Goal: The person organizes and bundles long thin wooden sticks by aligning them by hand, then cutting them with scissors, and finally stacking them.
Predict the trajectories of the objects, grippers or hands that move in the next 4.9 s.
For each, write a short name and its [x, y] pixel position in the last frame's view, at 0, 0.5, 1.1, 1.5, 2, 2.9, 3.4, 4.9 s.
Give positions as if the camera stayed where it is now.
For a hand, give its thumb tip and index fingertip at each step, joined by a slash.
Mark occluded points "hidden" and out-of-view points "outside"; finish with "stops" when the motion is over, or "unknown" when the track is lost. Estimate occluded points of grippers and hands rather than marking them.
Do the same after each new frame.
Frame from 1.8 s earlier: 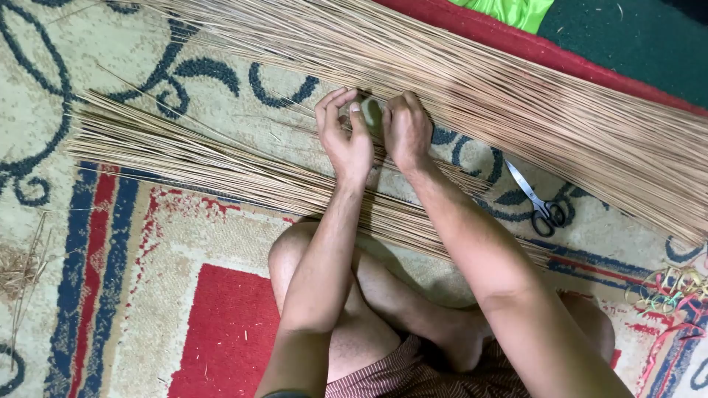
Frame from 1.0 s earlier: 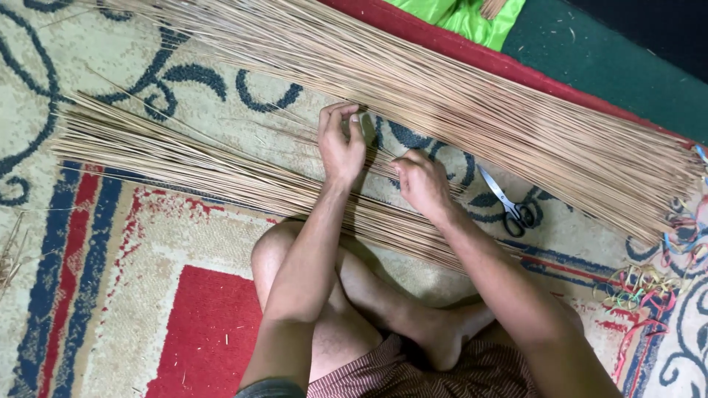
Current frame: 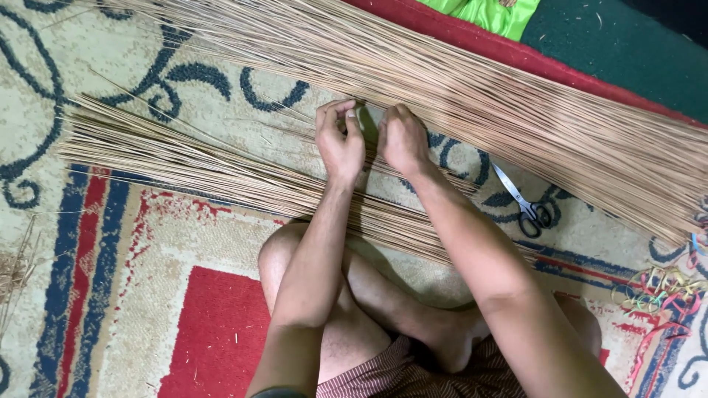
pair of long thin wooden sticks: hidden hidden [385, 105] [393, 113] [428, 230] [436, 266] [387, 248] [346, 199]
left hand: [349, 113]/[354, 104] [351, 117]/[355, 111] [357, 115]/[361, 107] [366, 120]/[372, 112] [405, 245]/[414, 241] [410, 269]/[409, 266] [426, 268]/[425, 266] [400, 213]/[396, 210]
right hand: [382, 126]/[388, 125] [412, 156]/[413, 157] [417, 112]/[420, 111] [420, 124]/[423, 125] [422, 234]/[418, 228] [462, 273]/[461, 271] [431, 261]/[427, 260] [462, 236]/[463, 232]

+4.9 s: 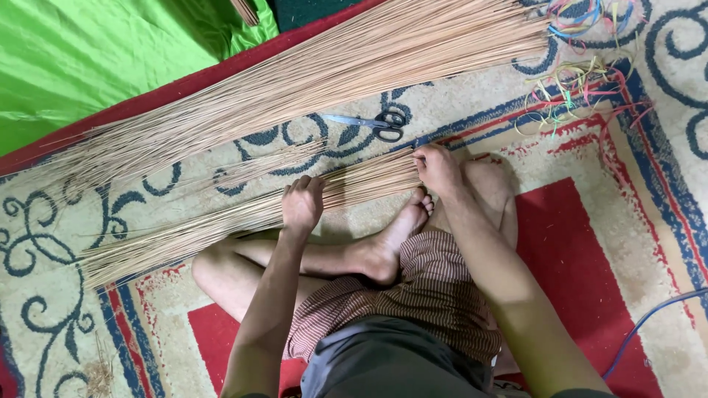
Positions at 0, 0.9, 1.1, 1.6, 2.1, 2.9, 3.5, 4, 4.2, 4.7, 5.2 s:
pair of long thin wooden sticks: [263, 202] [260, 202] [260, 202] [260, 205] [256, 208] [251, 234] [243, 249] [246, 253] [245, 255] [249, 258] [252, 255]
left hand: [322, 185]/[320, 185] [322, 191]/[322, 190] [321, 190]/[322, 190] [324, 196]/[323, 194] [319, 191]/[318, 190] [321, 199]/[324, 198] [323, 204]/[328, 211] [325, 204]/[329, 211] [325, 203]/[329, 209] [327, 205]/[331, 210] [330, 203]/[335, 208]
right hand: [417, 162]/[414, 158] [417, 166]/[413, 161] [417, 170]/[413, 164] [416, 172]/[412, 170] [418, 172]/[412, 165] [427, 148]/[427, 133] [429, 147]/[433, 134] [427, 144]/[433, 139] [424, 146]/[434, 140] [428, 144]/[436, 137] [433, 141]/[439, 131]

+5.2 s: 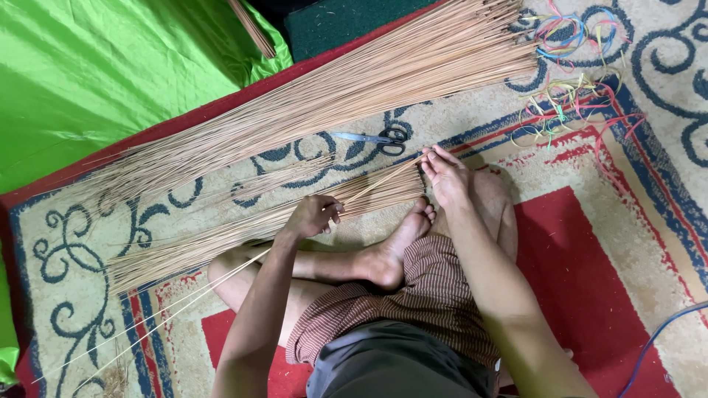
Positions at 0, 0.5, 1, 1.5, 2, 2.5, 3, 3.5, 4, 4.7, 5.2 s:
black-handled scissors: [375, 139] [375, 139] [375, 139] [375, 139] [375, 139] [375, 139] [375, 139] [375, 139] [375, 139] [375, 139] [380, 116]
pair of long thin wooden sticks: [262, 254] [275, 236] [294, 227] [319, 210] [370, 197] [417, 189] [461, 190] [477, 202] [456, 218] [455, 228] [454, 213]
left hand: [336, 209]/[341, 215] [336, 201]/[340, 208] [358, 206]/[360, 207] [351, 204]/[354, 206] [348, 205]/[351, 208] [338, 205]/[338, 209] [338, 206]/[338, 208] [348, 207]/[348, 208] [347, 213]/[344, 207] [319, 179]/[319, 168] [322, 179]/[322, 172]
right hand: [431, 154]/[437, 145] [450, 146]/[459, 136] [391, 199]/[385, 198] [384, 200]/[385, 201] [399, 199]/[401, 202] [413, 195]/[412, 196] [415, 197]/[413, 199] [408, 206]/[404, 210] [385, 209]/[386, 214] [393, 201]/[391, 208] [400, 131]/[404, 125]

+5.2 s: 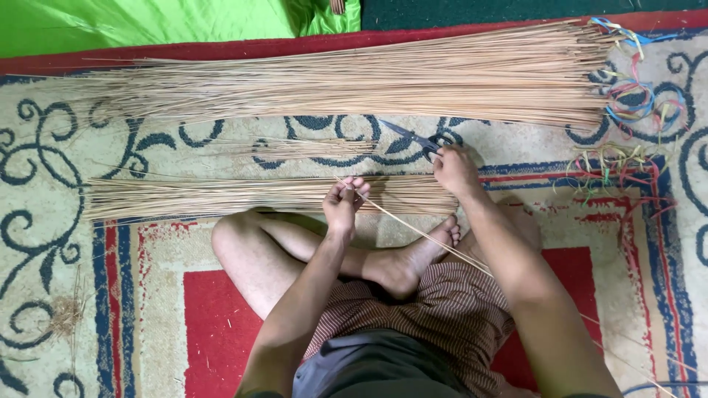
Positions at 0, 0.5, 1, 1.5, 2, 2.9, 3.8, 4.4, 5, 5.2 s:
black-handled scissors: [421, 140] [419, 141] [381, 161] [373, 163] [378, 166] [380, 176] [413, 146] stops
pair of long thin wooden sticks: [473, 263] [474, 258] [464, 260] [462, 264] [467, 267] [464, 262] [485, 275] [507, 216] [477, 217] [422, 212]
left hand: [348, 186]/[349, 178] [354, 183]/[355, 172] [363, 180]/[366, 172] [369, 184]/[374, 174] [376, 186]/[381, 177] [376, 198]/[380, 189] [346, 191]/[347, 183] [328, 190]/[336, 183] [368, 216]/[371, 216] [349, 214]/[349, 211]
right hand: [433, 160]/[436, 155] [432, 163]/[440, 157] [398, 178]/[418, 164] [399, 178]/[416, 159] [399, 182]/[417, 160] [393, 191]/[405, 168] [411, 169]/[409, 168] [442, 204]/[436, 205] [442, 222]/[432, 219] [452, 222]/[446, 222]

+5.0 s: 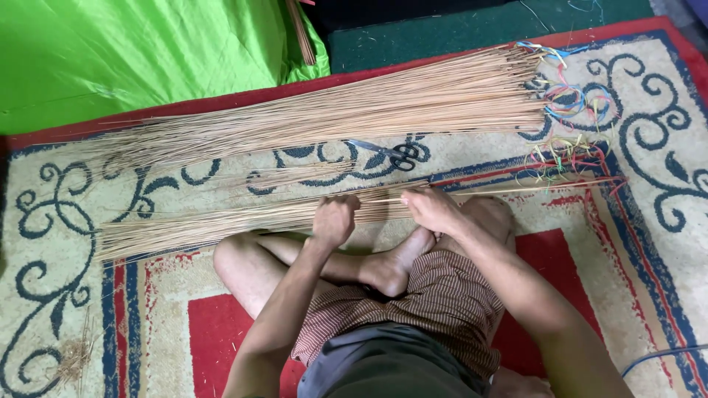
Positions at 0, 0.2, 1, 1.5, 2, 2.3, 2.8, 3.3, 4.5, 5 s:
pair of long thin wooden sticks: [442, 197] [396, 200] [341, 214] [311, 217] [273, 219] [264, 218] [263, 214] [270, 194] [272, 199] [272, 201]
left hand: [350, 210]/[354, 210] [333, 209]/[334, 208] [362, 217]/[359, 213] [352, 216]/[351, 215] [343, 213]/[342, 212] [361, 210]/[360, 225] [351, 203]/[352, 204] [362, 188]/[362, 190] [342, 198]/[338, 197] [340, 192]/[336, 196]
right hand: [414, 205]/[406, 205] [423, 205]/[418, 206] [394, 213]/[388, 213] [397, 215]/[398, 217] [407, 211]/[406, 214] [389, 216]/[391, 218] [413, 190]/[411, 186] [420, 181]/[422, 178] stops

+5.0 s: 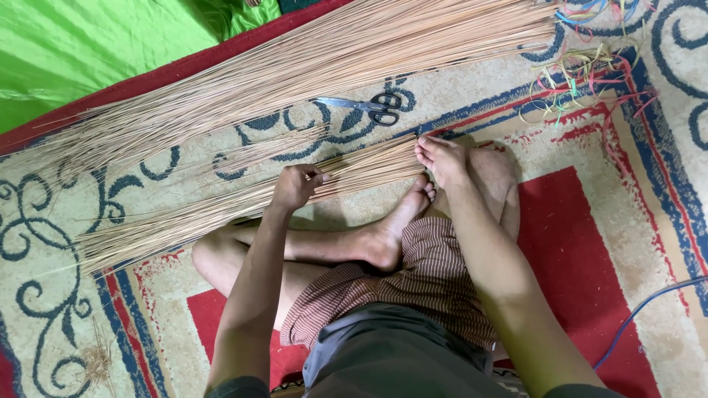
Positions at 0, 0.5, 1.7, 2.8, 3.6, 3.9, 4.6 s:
left hand: [323, 179]/[320, 183] [325, 177]/[323, 184] [329, 172]/[325, 177] [337, 182]/[333, 177] [324, 190]/[317, 175] [323, 190]/[317, 173] [317, 195]/[311, 178]
right hand: [420, 139]/[422, 138] [420, 141]/[423, 135] [419, 151]/[422, 145] [421, 158]/[425, 151] [427, 161]/[425, 151] [430, 159]/[425, 149] [424, 158]/[427, 142]

